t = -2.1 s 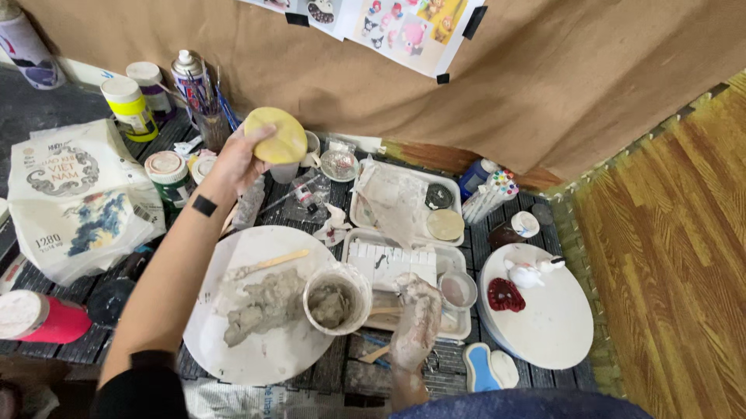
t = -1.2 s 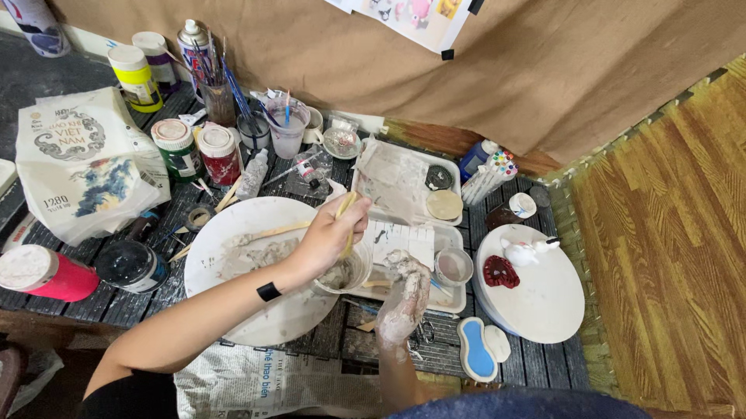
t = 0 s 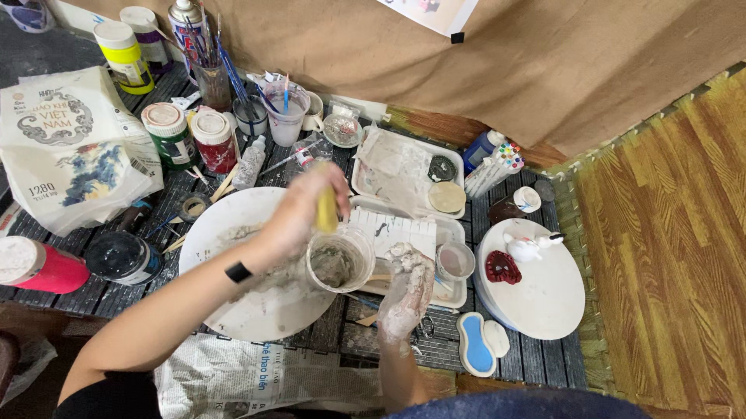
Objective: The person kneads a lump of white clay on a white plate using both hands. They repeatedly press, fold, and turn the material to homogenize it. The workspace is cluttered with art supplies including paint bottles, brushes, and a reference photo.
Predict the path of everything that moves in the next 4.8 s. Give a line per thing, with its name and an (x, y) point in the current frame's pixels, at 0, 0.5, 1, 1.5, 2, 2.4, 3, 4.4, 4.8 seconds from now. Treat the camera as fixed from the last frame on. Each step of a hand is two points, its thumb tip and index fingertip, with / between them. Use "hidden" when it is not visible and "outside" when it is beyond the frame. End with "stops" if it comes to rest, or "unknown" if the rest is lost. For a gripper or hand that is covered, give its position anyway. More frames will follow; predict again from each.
round yellow sponge: (328, 209) (288, 81) (299, 88) (290, 92) (280, 97) (266, 97) (272, 151) hidden hidden
left hand: (326, 170)/(335, 189) (294, 72)/(285, 69) (305, 102)/(296, 88) (288, 117)/(283, 110) (265, 87)/(263, 79) (245, 89)/(250, 80) (244, 104)/(272, 121) (377, 248)/(353, 249) (378, 256)/(354, 250)
right hand: (419, 271)/(414, 255) (419, 264)/(418, 248) (410, 258)/(415, 243) (404, 256)/(410, 242) (408, 261)/(414, 243) (416, 261)/(420, 241) (417, 247)/(409, 236) (422, 250)/(406, 251) (424, 253)/(408, 253)

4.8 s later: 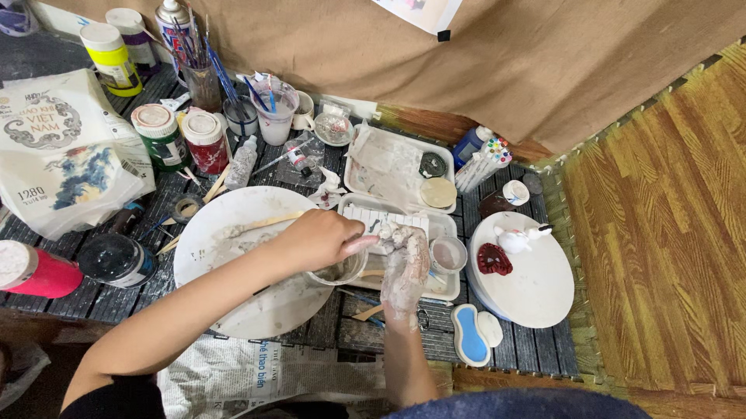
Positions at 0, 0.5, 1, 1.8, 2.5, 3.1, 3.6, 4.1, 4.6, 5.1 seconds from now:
round yellow sponge: hidden (343, 241) hidden hidden hidden (340, 241) (302, 196) (257, 108) (284, 113) (279, 97)
left hand: (372, 247)/(349, 242) (332, 250)/(346, 217) (334, 257)/(359, 239) (372, 259)/(347, 259) (369, 264)/(349, 266) (363, 263)/(346, 244) (311, 223)/(307, 186) (264, 115)/(262, 97) (278, 113)/(280, 110) (273, 93)/(267, 84)
right hand: (416, 242)/(401, 243) (419, 242)/(405, 243) (424, 243)/(409, 241) (425, 246)/(410, 238) (425, 247)/(412, 238) (426, 246)/(414, 234) (414, 247)/(403, 237) (400, 259)/(394, 246) (403, 260)/(397, 242) (414, 264)/(400, 243)

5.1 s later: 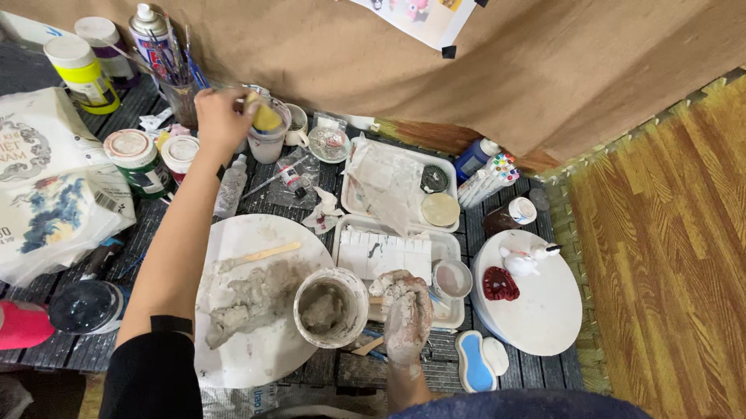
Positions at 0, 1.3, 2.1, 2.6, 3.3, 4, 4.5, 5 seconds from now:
round yellow sponge: (263, 114) (311, 278) (253, 119) (255, 107) (254, 123) stops
clay-smeared plastic cup: (330, 308) (330, 308) (330, 308) (330, 308) (323, 309) (387, 201) (404, 160) (393, 164)
lump of white clay: (251, 301) (251, 301) (251, 301) (251, 301) (251, 301) (251, 301) (251, 301) (296, 276)
left hand: (257, 106)/(251, 96) (304, 264)/(305, 242) (240, 103)/(232, 87) (251, 88)/(247, 74) (292, 357)/(333, 259) (384, 225)/(388, 158) (407, 176)/(392, 122) (306, 243)/(302, 211)
right hand: (416, 310)/(401, 285) (406, 302)/(401, 282) (398, 301)/(390, 289) (411, 315)/(410, 289) (425, 287)/(415, 276) (449, 275)/(446, 262) (447, 277)/(453, 258) (313, 287)/(316, 255)

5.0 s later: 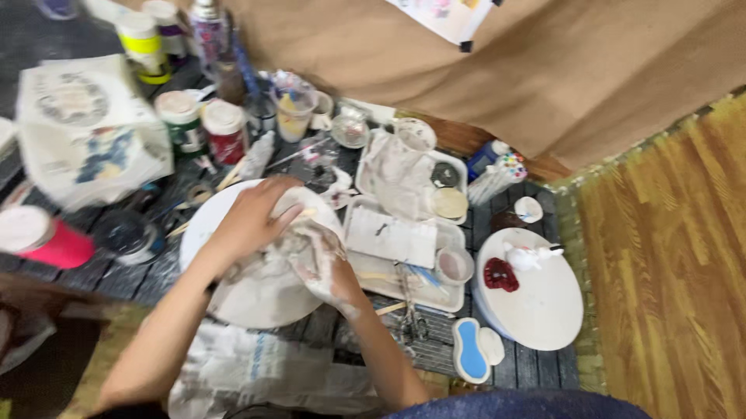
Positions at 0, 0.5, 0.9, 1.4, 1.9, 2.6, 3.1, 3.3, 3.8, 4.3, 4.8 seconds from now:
lump of white clay: (287, 247) (250, 271) (231, 285) (233, 286) (236, 288) (248, 267) (251, 251) (254, 245) (251, 254) (253, 283) (247, 298)
round white turntable plate: (262, 253) (251, 282) (238, 280) (226, 278) (224, 290) (228, 281) (229, 274) (228, 272) (230, 277) (238, 277) (234, 284)
left hand: (297, 215)/(296, 188) (210, 319)/(189, 296) (221, 313)/(201, 292) (242, 331)/(234, 313) (188, 300)/(175, 281) (181, 305)/(170, 290) (191, 306)/(176, 292) (194, 306)/(179, 294) (198, 308)/(178, 295) (202, 305)/(181, 291) (205, 315)/(188, 299)
right hand: (303, 262)/(307, 232) (255, 287)/(256, 248) (243, 283)/(238, 249) (268, 289)/(257, 262) (232, 295)/(242, 250) (252, 261)/(264, 231) (259, 239)/(258, 232) (261, 235)/(261, 230) (241, 254)/(247, 231) (255, 294)/(246, 265) (260, 323)/(274, 280)

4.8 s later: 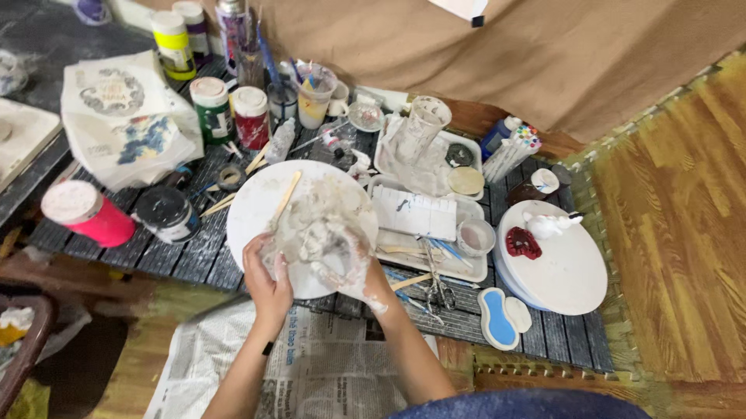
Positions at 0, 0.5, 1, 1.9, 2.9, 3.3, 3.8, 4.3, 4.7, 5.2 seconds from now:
lump of white clay: (318, 237) (322, 232) (327, 233) (332, 227) (324, 228) (329, 226) (327, 234) (322, 238) (319, 227) (316, 222)
left hand: (278, 253)/(264, 237) (284, 254)/(275, 237) (297, 262)/(287, 245) (292, 261)/(285, 244) (294, 259)/(289, 245) (291, 261)/(285, 245) (281, 254)/(276, 241) (272, 244)/(269, 231) (279, 251)/(274, 235) (278, 253)/(272, 239)
right hand: (323, 269)/(338, 228) (299, 249)/(318, 207) (313, 237)/(317, 217) (339, 225)/(341, 201) (313, 223)/(314, 209) (344, 215)/(340, 196) (321, 245)/(327, 207) (319, 245)/(318, 221) (313, 226)/(320, 214) (315, 219)/(321, 203)

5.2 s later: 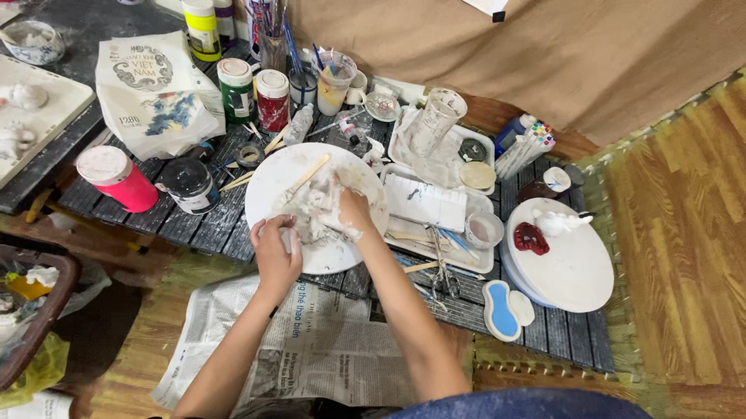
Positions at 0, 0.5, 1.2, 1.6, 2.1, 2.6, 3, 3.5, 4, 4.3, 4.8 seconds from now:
lump of white clay: (328, 208) (335, 215) (332, 212) (353, 212) (339, 211) (339, 215) (332, 206) (349, 217) (344, 208) (349, 210) (338, 205)
left hand: (292, 231)/(288, 218) (291, 231)/(288, 218) (294, 241)/(289, 215) (285, 241)/(279, 215) (286, 239)/(279, 215) (287, 241)/(280, 216) (291, 243)/(282, 219) (286, 243)/(287, 220) (313, 248)/(303, 229) (299, 212)/(290, 195) (293, 189)/(287, 174)
right hand: (327, 206)/(334, 190) (355, 190)/(358, 175) (328, 223)/(329, 201) (354, 217)/(361, 201) (330, 220)/(353, 177) (333, 226)/(333, 200) (322, 214)/(330, 196) (354, 222)/(357, 189) (356, 209)/(369, 182) (356, 208)/(365, 181) (342, 211)/(338, 192)

